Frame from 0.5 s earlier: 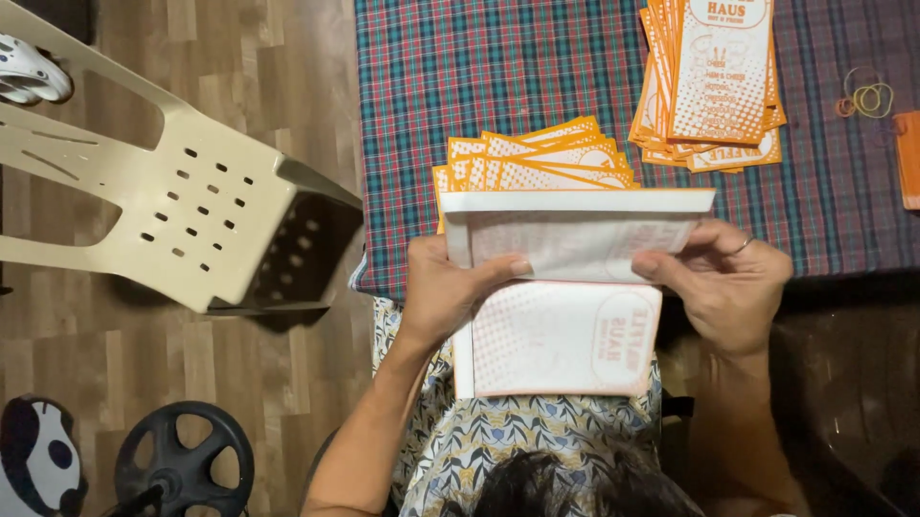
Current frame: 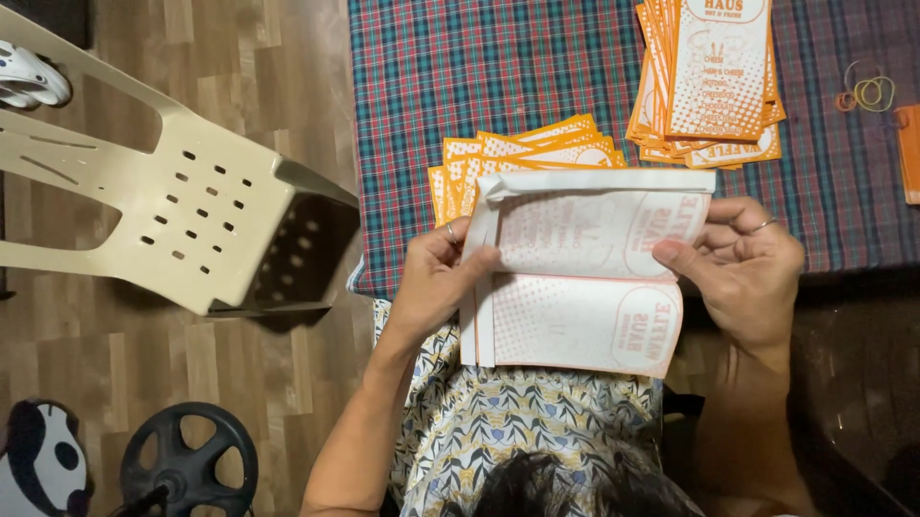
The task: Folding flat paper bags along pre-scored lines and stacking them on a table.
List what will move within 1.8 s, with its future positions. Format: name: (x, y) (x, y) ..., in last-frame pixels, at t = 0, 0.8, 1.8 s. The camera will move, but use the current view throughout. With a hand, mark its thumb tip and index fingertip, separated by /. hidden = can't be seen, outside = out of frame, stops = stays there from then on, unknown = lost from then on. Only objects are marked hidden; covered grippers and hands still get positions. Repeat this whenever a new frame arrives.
white paper bag with folded edge flaps: (572, 273) (540, 294) (578, 331)
orange-and-white printed waffle bag: (589, 280) (695, 203) (684, 193)
left hand: (497, 254)/(509, 235) (489, 233)/(479, 268) (582, 267)/(566, 278)
right hand: (658, 247)/(690, 220) (783, 231)/(767, 223) (647, 229)/(662, 209)

